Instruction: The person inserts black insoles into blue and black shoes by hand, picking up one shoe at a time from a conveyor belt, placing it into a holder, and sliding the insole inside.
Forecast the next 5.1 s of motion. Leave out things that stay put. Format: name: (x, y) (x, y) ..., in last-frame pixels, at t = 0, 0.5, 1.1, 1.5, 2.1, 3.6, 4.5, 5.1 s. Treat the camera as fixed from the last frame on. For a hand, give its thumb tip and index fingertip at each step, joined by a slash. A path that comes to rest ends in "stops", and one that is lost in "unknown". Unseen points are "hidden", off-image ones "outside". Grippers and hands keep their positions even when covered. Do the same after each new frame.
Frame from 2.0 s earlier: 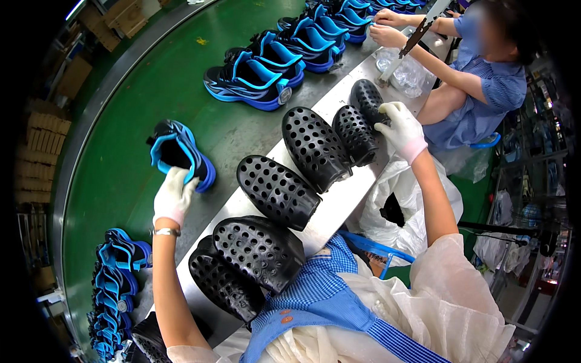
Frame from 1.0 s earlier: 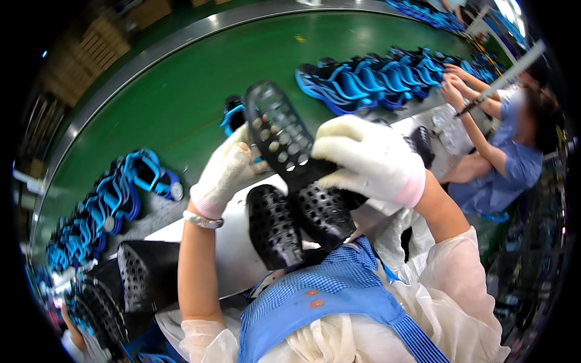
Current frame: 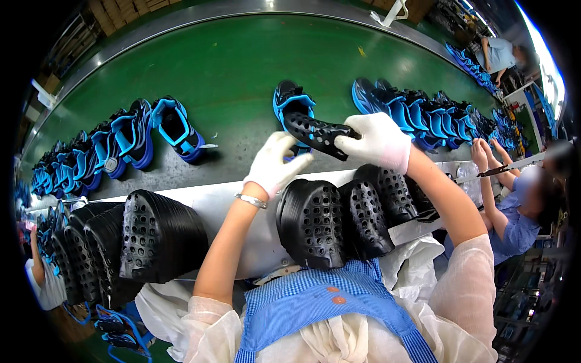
blue and black sneaker: (292, 109) (287, 108) (284, 109) (285, 108) (254, 116) (221, 113) stops
blue and black sneaker: (377, 105) (377, 105) (377, 105) (377, 105) (377, 105) (329, 123) (351, 113) (351, 113)
black perforated shoe insert: (318, 134) (293, 117) hidden hidden hidden hidden hidden hidden
black perforated shoe insert: (454, 194) (454, 194) (454, 194) (454, 194) (454, 194) (454, 195) (340, 131) (369, 130)
left hand: (311, 158)/(301, 140) (313, 151)/(307, 145) (312, 154)/(303, 152) (308, 151)/(295, 154) (271, 137)/(255, 141) (320, 146)/(325, 139) (323, 97)/(335, 102) (329, 150)/(319, 129)
right hand: (340, 141)/(357, 140) (293, 118)/(307, 121) (281, 110)/(290, 117) (285, 121)/(290, 121) (467, 182)/(465, 180) (444, 215)/(455, 209) (358, 168)/(372, 159) (378, 140)/(389, 145)

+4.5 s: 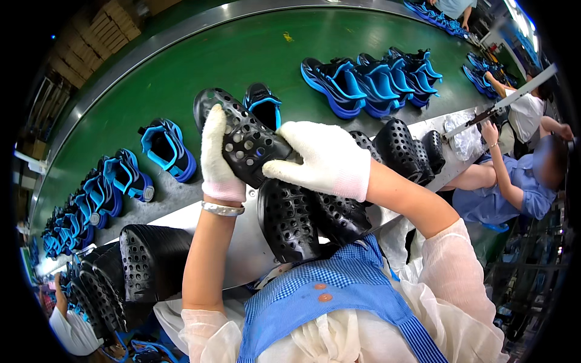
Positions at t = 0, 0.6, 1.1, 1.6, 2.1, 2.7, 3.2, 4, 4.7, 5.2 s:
blue and black sneaker: (263, 107) (263, 107) (261, 114) (259, 114) (261, 117) (259, 124) (197, 133) (141, 162) stops
blue and black sneaker: (333, 87) (333, 87) (333, 87) (333, 87) (333, 87) (333, 87) (333, 87) (309, 96) (286, 98) (263, 100)
black perforated shoe insert: (243, 138) (282, 123) (276, 115) hidden hidden hidden hidden hidden hidden hidden
black perforated shoe insert: hidden hidden hidden hidden hidden hidden (441, 148) (441, 150) (303, 122) (272, 130)
left hand: (214, 111)/(235, 108) (266, 151)/(256, 132) (295, 146)/(289, 140) (299, 154)/(289, 152) (299, 152)/(286, 149) (283, 156)/(268, 151) (218, 155)/(205, 143) (314, 120)/(308, 112) (292, 125)/(299, 96) (271, 131)/(273, 129)
right hand: (270, 170)/(297, 152) (305, 127)/(326, 126) (286, 111)/(306, 107) (270, 121)/(274, 120) (268, 119)/(272, 118) (392, 115)/(390, 113) (455, 157)/(459, 154) (442, 164)/(452, 162) (339, 151)/(346, 119) (303, 146)/(319, 134)

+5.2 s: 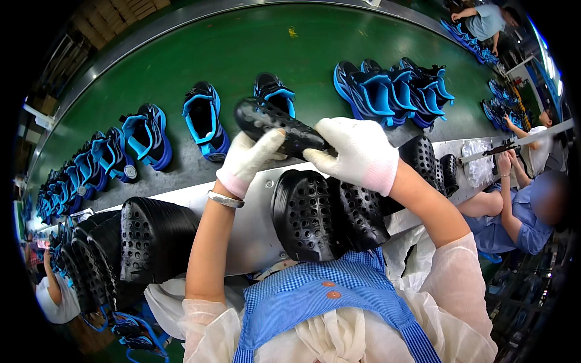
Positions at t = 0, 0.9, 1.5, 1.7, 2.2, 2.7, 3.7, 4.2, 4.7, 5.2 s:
blue and black sneaker: (274, 95) (275, 102) (255, 108) (253, 103) (249, 106) (179, 120) (167, 126) stops
blue and black sneaker: (361, 93) (361, 93) (361, 93) (361, 93) (361, 93) (361, 93) (285, 113) (269, 126) (237, 107) (237, 107)
black perforated shoe insert: (428, 182) (428, 182) (428, 182) (428, 182) (428, 182) (428, 182) (417, 186) (443, 180) (262, 152) (218, 139)
left hand: (278, 131)/(281, 127) (302, 144)/(293, 140) (286, 149)/(281, 147) (288, 146)/(285, 142) (275, 145)/(268, 144) (184, 146)/(174, 135) (281, 143)/(283, 135) (257, 156)/(263, 137) (228, 111)/(275, 112) (195, 114)/(219, 107)
right hand: (309, 153)/(329, 142) (284, 117)/(290, 119) (262, 111)/(268, 110) (262, 106)/(272, 103) (313, 121)/(318, 124) (460, 194)/(456, 193) (423, 208)/(434, 201) (449, 206)/(463, 202) (284, 219)/(295, 178) (243, 174)/(270, 161)

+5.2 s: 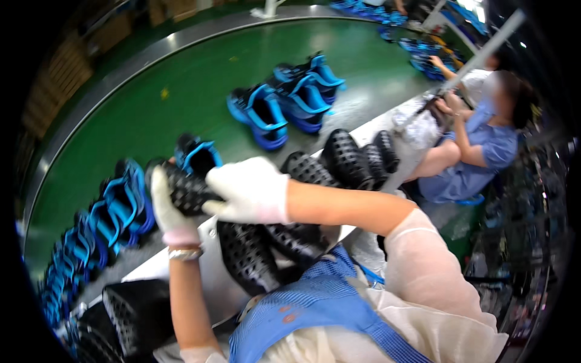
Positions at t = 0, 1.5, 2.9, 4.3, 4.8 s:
blue and black sneaker: (198, 156) (190, 161) (169, 173) (155, 183) (155, 183)
black perforated shoe insert: hidden hidden (393, 149) (238, 168) (214, 174)
left hand: (158, 171)/(175, 159) (239, 189)/(231, 184) (174, 195)/(162, 176) (229, 190)/(233, 148) (205, 178)/(213, 167)
right hand: (210, 208)/(229, 191) (202, 164)/(206, 160) (404, 153)/(407, 149) (283, 200)/(283, 172) (241, 195)/(251, 179)

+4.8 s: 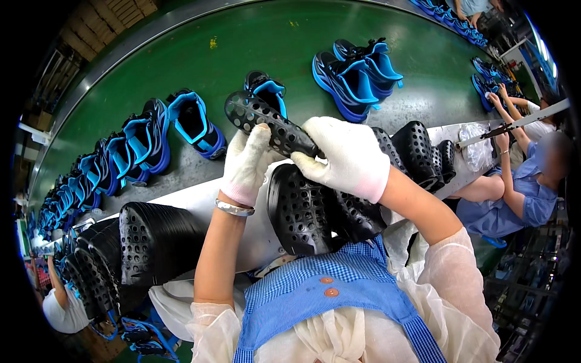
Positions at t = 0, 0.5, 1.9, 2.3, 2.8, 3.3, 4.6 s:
blue and black sneaker: (266, 93) (266, 107) (261, 115) (224, 112) (216, 116) stops
blue and black sneaker: (345, 86) (345, 86) (345, 86) (345, 86) (345, 86) (315, 102) (318, 88)
black perforated shoe insert: (271, 125) (310, 121) hidden hidden hidden hidden hidden
black perforated shoe insert: hidden hidden (445, 161) (445, 161) (441, 165) (457, 137) (328, 115)
left hand: (260, 127)/(271, 118) (286, 141)/(283, 130) (291, 141)/(278, 142) (253, 130)/(241, 118) (351, 115)/(348, 95) (318, 129)/(319, 120) (300, 101)/(303, 99)
right hand: (298, 157)/(314, 142) (326, 126)/(348, 125) (346, 115)/(345, 109) (456, 170)/(458, 162) (437, 187)/(447, 176) (454, 167)/(464, 152) (345, 134)/(359, 126)

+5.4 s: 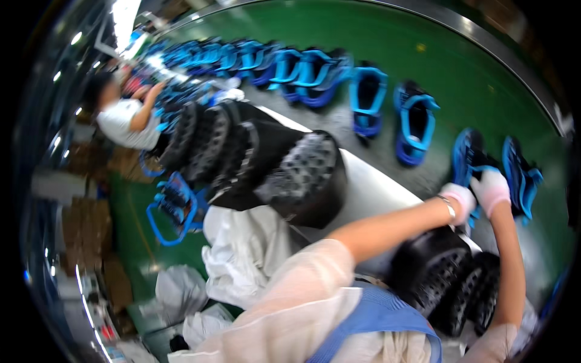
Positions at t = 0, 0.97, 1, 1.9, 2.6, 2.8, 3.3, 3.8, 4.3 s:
blue and black sneaker: (468, 168) (467, 159) (465, 157) (425, 112) (407, 99) stops
blue and black sneaker: (521, 177) (521, 177) (521, 177) (521, 177) (482, 142) (479, 144) (473, 160) (521, 195) (521, 195)
black perforated shoe insert: (513, 322) (513, 322) (513, 322) (513, 322) (507, 318) (507, 319) (523, 325) (504, 218) (494, 188)
left hand: (459, 218)/(460, 212) (458, 212)/(460, 204) (456, 211)/(458, 202) (427, 144)/(437, 120) (491, 183)/(498, 170) (484, 179)/(483, 171) (471, 184)/(478, 172) (509, 234)/(514, 212) (494, 195)/(499, 184)
right hand: (474, 179)/(480, 175) (472, 164)/(478, 169) (471, 164)/(477, 169) (508, 349)/(510, 346) (493, 326)/(501, 327) (492, 325)/(499, 329) (509, 332)/(516, 337) (484, 270)/(510, 263) (489, 236)/(501, 239)

